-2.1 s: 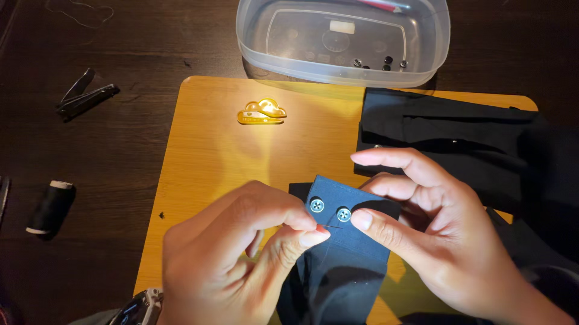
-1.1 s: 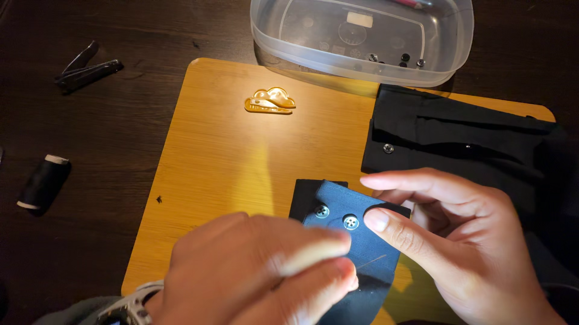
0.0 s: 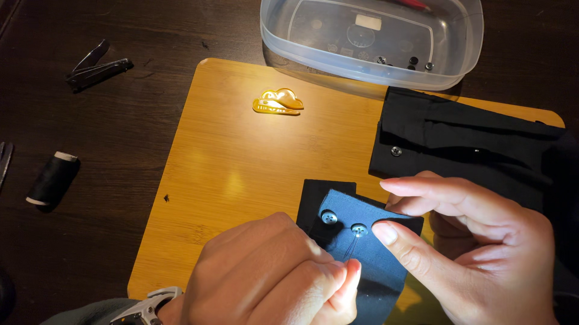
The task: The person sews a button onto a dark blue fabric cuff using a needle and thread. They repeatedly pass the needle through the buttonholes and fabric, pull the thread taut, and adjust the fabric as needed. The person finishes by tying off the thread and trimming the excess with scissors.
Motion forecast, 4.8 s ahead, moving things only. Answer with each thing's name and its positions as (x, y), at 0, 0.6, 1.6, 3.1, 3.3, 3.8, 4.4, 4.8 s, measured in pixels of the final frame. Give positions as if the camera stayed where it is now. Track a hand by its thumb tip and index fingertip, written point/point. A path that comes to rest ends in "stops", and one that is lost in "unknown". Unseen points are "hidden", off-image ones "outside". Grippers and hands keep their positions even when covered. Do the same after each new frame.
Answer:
dark blue shirt cuff with buttons: (364, 240) (363, 241) (361, 241) (361, 244) (355, 252) (349, 265) (363, 278) (363, 247)
sewing needle with black thread: (354, 247) (355, 248) (367, 250) hidden hidden hidden (312, 153) (288, 163)
left hand: (356, 258)/(326, 271) (357, 255)/(326, 282) (366, 252)/(328, 154) (331, 219)/(355, 217) (341, 228)/(355, 218) (349, 245)/(357, 233) (300, 147)/(295, 146) (257, 153)/(282, 123)
right hand: (386, 234)/(394, 191) (383, 239)/(382, 211) (393, 234)/(389, 209) (386, 240)/(376, 224) (382, 252)/(366, 227) (376, 269)/(367, 254) (393, 285)/(396, 278) (391, 247)/(388, 227)

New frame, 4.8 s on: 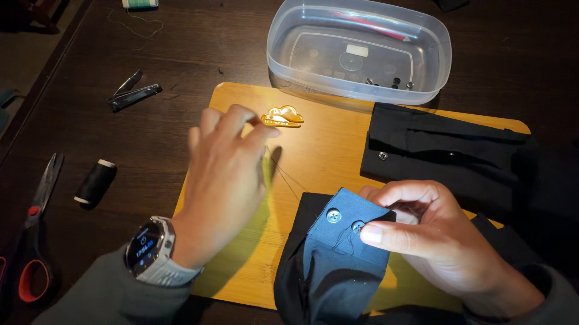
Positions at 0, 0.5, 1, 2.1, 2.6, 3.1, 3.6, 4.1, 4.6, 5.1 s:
dark blue shirt cuff with buttons: (349, 236) (350, 238) (350, 240) (339, 257) (378, 254) (354, 249) (345, 252) (347, 245) (353, 238) (352, 237)
sewing needle with black thread: (274, 159) (274, 159) hidden (291, 163) (250, 131) (296, 141) (324, 187) (325, 201) hidden hidden
left hand: (257, 159)/(277, 133) (334, 216)/(332, 218) (321, 188)/(271, 196) (312, 174)/(278, 170) (242, 120)/(241, 116) (283, 147)/(286, 134) (313, 190)/(311, 183) (312, 187)/(311, 179) (328, 207)/(336, 213) (306, 212)/(330, 205)
right hand: (373, 234)/(369, 217) (375, 236)/(369, 217) (375, 239)/(373, 215) (359, 252)/(353, 235) (399, 256)/(402, 250) (372, 252)/(371, 248) (359, 258)/(357, 251) (363, 247)/(356, 240) (374, 238)/(368, 217) (372, 237)/(368, 224)

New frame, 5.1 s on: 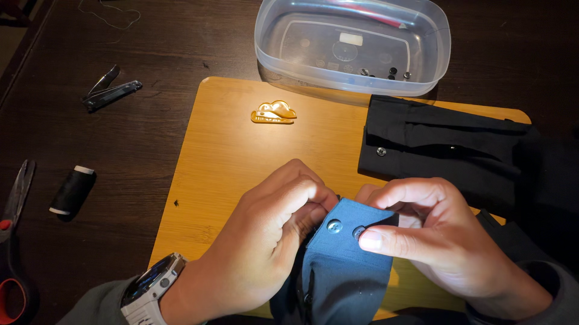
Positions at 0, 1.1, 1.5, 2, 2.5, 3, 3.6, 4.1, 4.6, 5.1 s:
dark blue shirt cuff with buttons: (350, 240) (349, 244) (346, 249) (345, 249) (346, 242) (346, 247) (346, 255) (339, 247) (340, 241) (341, 234)
left hand: (301, 216)/(326, 208) (293, 217)/(317, 211) (283, 220)/(316, 216) (292, 217)/(313, 214) (314, 219)/(311, 220) (327, 224)/(336, 229) (296, 223)/(320, 221) (327, 221)/(331, 223) (326, 215)/(333, 196) (321, 211)/(323, 200)
right hand: (370, 239)/(366, 225) (367, 243)/(368, 216) (360, 248)/(366, 225) (363, 249)/(370, 225) (358, 243)/(348, 224) (359, 242)/(353, 228) (362, 256)/(361, 240) (359, 253)/(349, 231) (355, 247)/(350, 226) (353, 234)/(349, 213)

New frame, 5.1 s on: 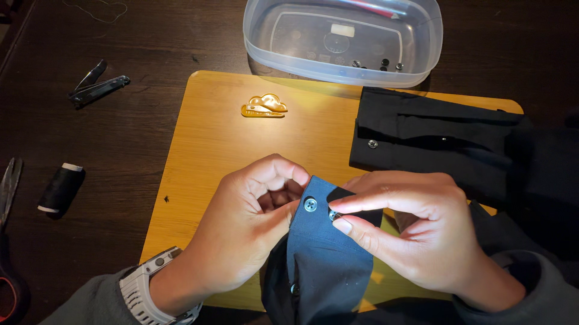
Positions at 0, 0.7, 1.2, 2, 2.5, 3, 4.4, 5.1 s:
dark blue shirt cuff with buttons: (329, 226) (341, 240) (346, 248) (357, 236) (351, 229) (350, 220) (352, 205) (351, 208)
sewing needle with black thread: hidden (340, 217) (347, 218) (359, 219) (345, 210) (338, 166) (319, 174) (338, 190)
left hand: (310, 204)/(312, 192) (330, 233)/(334, 210) (336, 235)/(335, 220) (342, 237)/(342, 225) (378, 236)/(370, 225) (346, 224)/(350, 205) (357, 239)/(343, 190) (342, 222)/(333, 217)
right hand: (341, 225)/(336, 205) (341, 225)/(338, 217) (343, 226)/(340, 214) (357, 209)/(357, 197) (357, 208)/(356, 193) (352, 210)/(352, 193) (355, 204)/(356, 185) (350, 210)/(350, 191)

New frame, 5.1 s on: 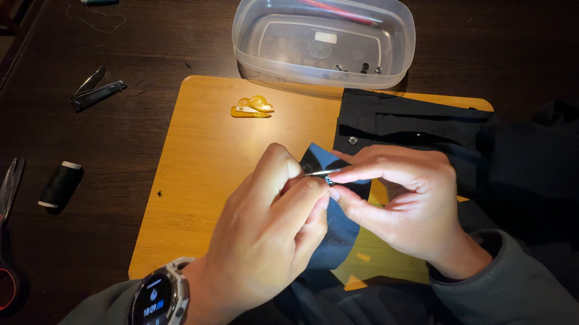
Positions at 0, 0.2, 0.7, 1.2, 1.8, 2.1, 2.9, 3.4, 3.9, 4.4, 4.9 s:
dark blue shirt cuff with buttons: (335, 191) (334, 193) (334, 190) (327, 183) (331, 194) (333, 194) (333, 205) (333, 208) stops
sewing needle with black thread: (322, 172) (316, 178) (313, 178) (311, 163) (352, 247) (341, 228) (334, 212) (333, 209) (332, 208) (333, 205) hidden
left hand: (326, 202)/(317, 196) (322, 207)/(325, 197) (323, 206)/(325, 199) (310, 197)/(330, 181) (367, 267)/(379, 255) (352, 245)/(361, 236) (343, 239)/(335, 242) (331, 227)/(343, 231) (338, 229)/(334, 221) (324, 233)/(337, 224) (328, 211)/(329, 201)
right hand: (334, 193)/(334, 175) (335, 194)/(337, 179) (332, 190)/(338, 174) (347, 188)/(333, 171) (352, 191)/(348, 153) (353, 188)/(348, 166) (360, 200)/(356, 177) (357, 205)/(357, 182) (353, 204)/(355, 183) (352, 206)/(354, 183) (347, 205)/(349, 178)

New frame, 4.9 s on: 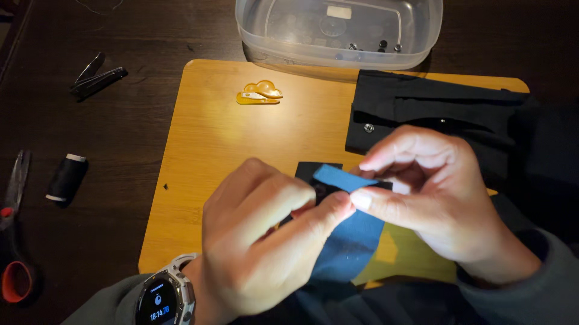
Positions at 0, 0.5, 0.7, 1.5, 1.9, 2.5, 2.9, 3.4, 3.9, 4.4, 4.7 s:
dark blue shirt cuff with buttons: (349, 206) (345, 193) (344, 193) (347, 194) (347, 199) (351, 195) (347, 197) (347, 195) (346, 197) (348, 191) (347, 197)
left hand: (341, 211)/(342, 201) (334, 176)/(348, 167) (338, 185)/(340, 177) (342, 182)/(336, 166) (337, 179)/(337, 162) (293, 161)/(309, 140) (341, 176)/(356, 173) (334, 179)/(339, 173) (336, 189)/(346, 188) (339, 190)/(359, 180) (324, 170)/(316, 176)
right hand: (362, 200)/(364, 172) (363, 182)/(363, 152) (365, 183)/(363, 157) (366, 183)/(364, 157) (370, 188)/(366, 160) (375, 186)/(370, 154) (370, 189)/(366, 157) (371, 185)/(368, 155) (367, 187)/(371, 163) (365, 183)/(372, 161) (369, 186)/(373, 163)

